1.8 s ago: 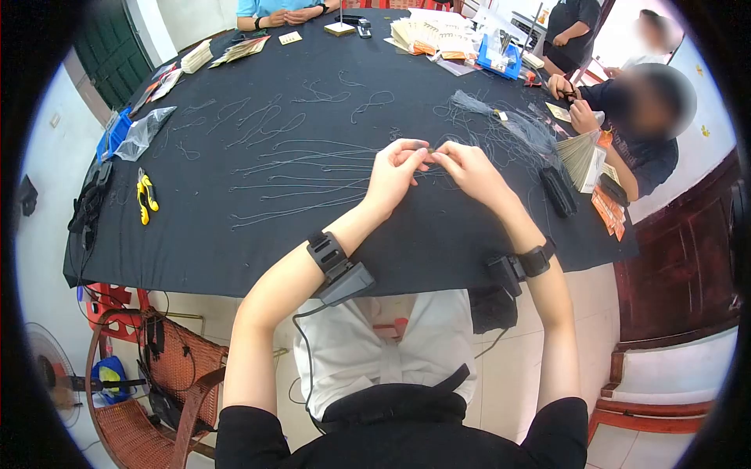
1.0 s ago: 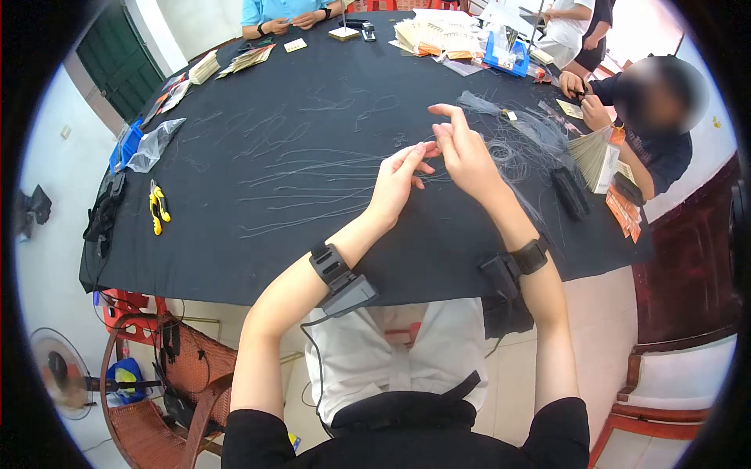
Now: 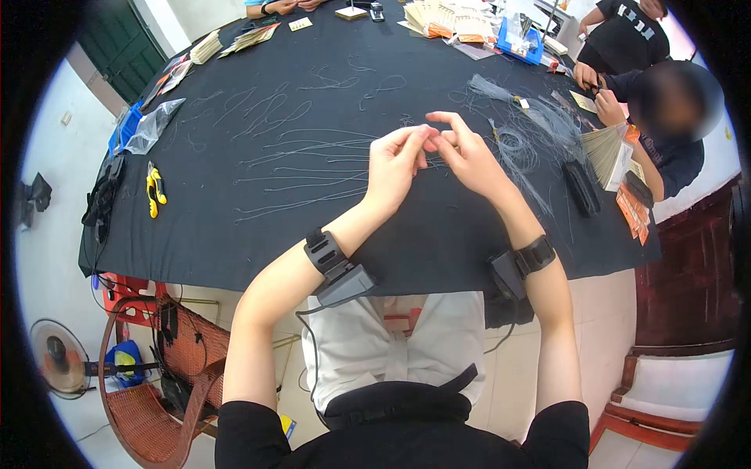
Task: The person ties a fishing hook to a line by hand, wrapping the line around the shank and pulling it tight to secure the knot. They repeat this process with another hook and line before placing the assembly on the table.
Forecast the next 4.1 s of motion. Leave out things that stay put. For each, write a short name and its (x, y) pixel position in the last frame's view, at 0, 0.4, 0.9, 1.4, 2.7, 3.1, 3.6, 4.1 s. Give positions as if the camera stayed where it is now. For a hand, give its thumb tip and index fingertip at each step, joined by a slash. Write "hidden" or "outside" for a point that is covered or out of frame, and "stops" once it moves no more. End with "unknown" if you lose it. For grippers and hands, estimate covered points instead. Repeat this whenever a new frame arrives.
thin grey fishing line: (432, 134) (381, 123) (322, 208) (364, 199) (379, 221) (378, 216) (382, 217) (374, 211)
small dark fishing hook: hidden hidden hidden hidden hidden hidden (451, 208) (422, 151)
left hand: (423, 128)/(435, 131) (317, 105)/(333, 106) (230, 231)/(243, 237) (387, 195)/(387, 164) (414, 175)/(411, 175) (409, 162)/(411, 163) (418, 170)/(420, 174) (400, 153)/(403, 155)
right hand: (437, 137)/(433, 124) (435, 135)/(434, 140) (411, 184)/(415, 186) (418, 178)/(420, 180) (422, 172)/(425, 175) (453, 146)/(456, 145) (457, 208)/(460, 204) (426, 155)/(431, 153)

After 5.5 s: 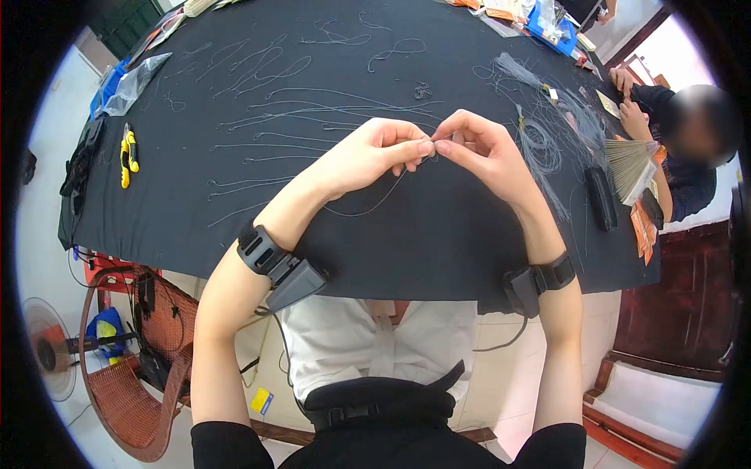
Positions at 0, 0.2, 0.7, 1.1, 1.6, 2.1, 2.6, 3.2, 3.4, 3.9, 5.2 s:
thin grey fishing line: (373, 209) (372, 209) (371, 210) (374, 200) (378, 197) (378, 198) (379, 194) (380, 193) (380, 196) (382, 198) (382, 202)
left hand: (432, 145)/(429, 161) (436, 148)/(430, 168) (434, 150)/(431, 173) (434, 143)/(435, 157) (436, 148)/(443, 156) (429, 138)/(433, 153) (433, 139)/(437, 151) (426, 140)/(427, 154) (422, 142)/(426, 155) (429, 135)/(435, 139) (424, 136)/(429, 140)
right hand: (440, 147)/(435, 140) (443, 150)/(437, 143) (445, 156)/(435, 151) (449, 143)/(440, 139) (449, 137)/(439, 135) (449, 139)/(442, 134) (447, 135)/(439, 134) (450, 132)/(442, 129) (450, 133)/(442, 130) (447, 135)/(439, 133) (440, 137)/(436, 130)

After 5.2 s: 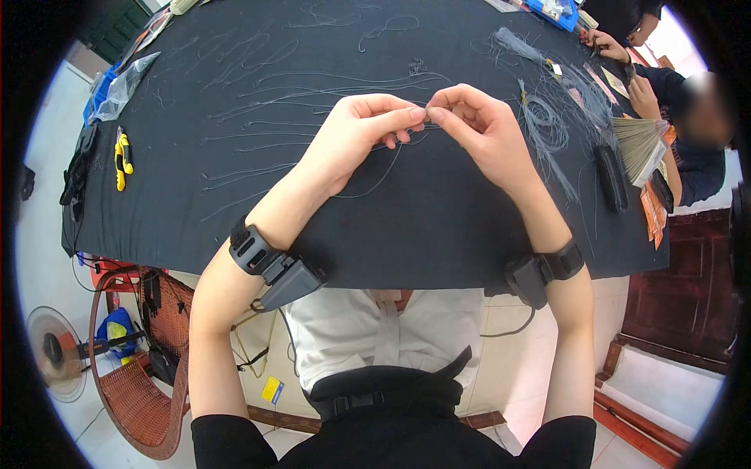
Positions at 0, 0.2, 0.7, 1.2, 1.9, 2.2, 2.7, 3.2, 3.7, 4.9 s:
thin grey fishing line: (375, 186) (374, 186) (374, 186) (370, 213) (380, 191) (379, 189) (375, 191) (377, 198) (381, 192) (420, 139)
small dark fishing hook: (426, 114) (425, 111) (435, 120) (443, 127) (431, 111) (436, 112) (432, 114) (436, 118) (406, 78) (424, 116)
left hand: (417, 114)/(423, 117) (416, 109)/(421, 114) (426, 124)/(424, 121) (432, 133)/(430, 131) (419, 118)/(417, 114) (425, 121)/(424, 111) (424, 121)/(422, 114) (423, 120)/(425, 113) (389, 77)/(404, 80) (415, 119)/(413, 115)
right hand: (435, 114)/(430, 107) (433, 117)/(426, 102) (404, 164)/(390, 165) (401, 170)/(394, 181) (442, 107)/(437, 122) (444, 109)/(437, 121) (448, 107)/(435, 110) (407, 160)/(390, 147) (413, 141)/(400, 165) (437, 116)/(429, 127)

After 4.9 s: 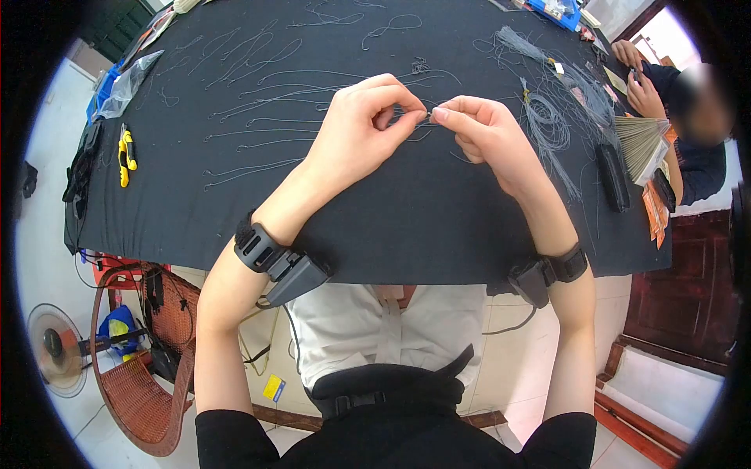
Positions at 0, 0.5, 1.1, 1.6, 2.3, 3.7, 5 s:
thin grey fishing line: (422, 135) (453, 87) (453, 90) (457, 98) (449, 161) (449, 168) (451, 160)
small dark fishing hook: (427, 113) (407, 109) (405, 114) (406, 116) (438, 114) (447, 125) (444, 133)
left hand: (418, 116)/(416, 111) (401, 110)/(396, 107) (401, 114)/(396, 112) (402, 115)/(395, 113) (424, 114)/(428, 106) (430, 129)/(435, 122) (433, 146)/(436, 139)
right hand: (439, 112)/(432, 123) (517, 72)/(500, 57) (515, 62)/(500, 58) (540, 68)/(524, 61) (461, 116)/(453, 124) (456, 134)/(451, 142) (450, 118)/(453, 130)

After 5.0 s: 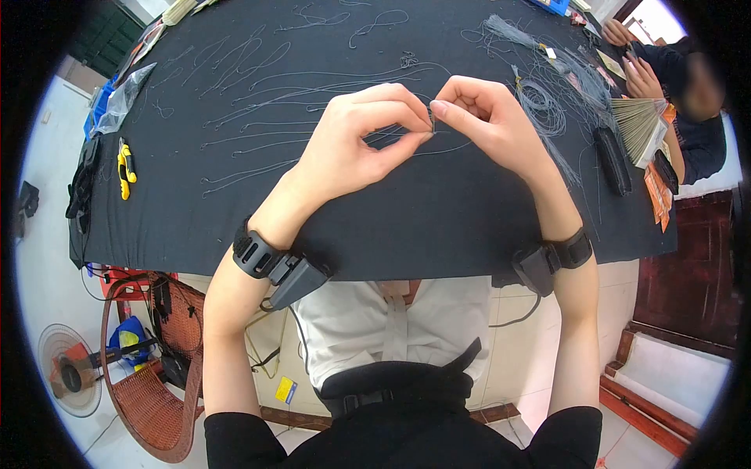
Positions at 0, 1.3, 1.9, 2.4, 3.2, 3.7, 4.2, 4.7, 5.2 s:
thin grey fishing line: (441, 151) (444, 154) (441, 158) (444, 159) (437, 157) (432, 156) (434, 159) stops
small dark fishing hook: (432, 124) (424, 121) (419, 127) (429, 127) (408, 96) (408, 97) (417, 106) stops
left hand: (421, 139)/(423, 131) (417, 129)/(418, 123) (418, 128)/(415, 125) (420, 133)/(420, 127) (399, 104)/(401, 98) (397, 105)/(402, 96) (407, 117)/(413, 111) stops
right hand: (437, 109)/(441, 121) (431, 109)/(426, 123) (430, 118)/(421, 136) (437, 102)/(428, 122) (445, 99)/(429, 112) (427, 121)/(418, 128) (428, 124)/(419, 132) (448, 99)/(431, 112) (452, 92)/(440, 103)

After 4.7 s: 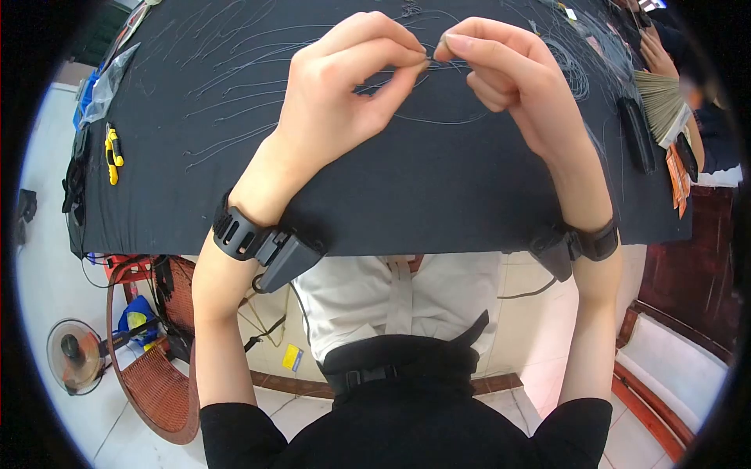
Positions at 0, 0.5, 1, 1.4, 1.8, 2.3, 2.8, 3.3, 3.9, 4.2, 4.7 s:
thin grey fishing line: (444, 122) (442, 121) (455, 102) (479, 46) (484, 45) (485, 46) (456, 109) (458, 127) (456, 126) (457, 126) (446, 127)
small dark fishing hook: (428, 59) (422, 56) (403, 21) (415, 61) (409, 65) (409, 57) (441, 57) (449, 61) (448, 64) (448, 65) (425, 42)
left hand: (410, 63)/(418, 55) (412, 60)/(412, 58) (386, 22)/(400, 22) (406, 59)/(410, 64) (404, 63)/(407, 67) (406, 57)/(406, 60) (418, 63)/(428, 50) (422, 71)/(434, 57) (423, 72)/(434, 58) (426, 73)/(435, 60) (408, 50)/(409, 43)
right hand: (461, 42)/(440, 58) (465, 36)/(450, 49) (480, 24)/(463, 33) (553, 12)/(537, 9) (564, 15)/(547, 10) (549, 3)/(532, 1) (466, 52)/(457, 71) (469, 56)/(459, 76) (464, 58)/(458, 78) (463, 59)/(457, 79) (444, 52)/(442, 69)

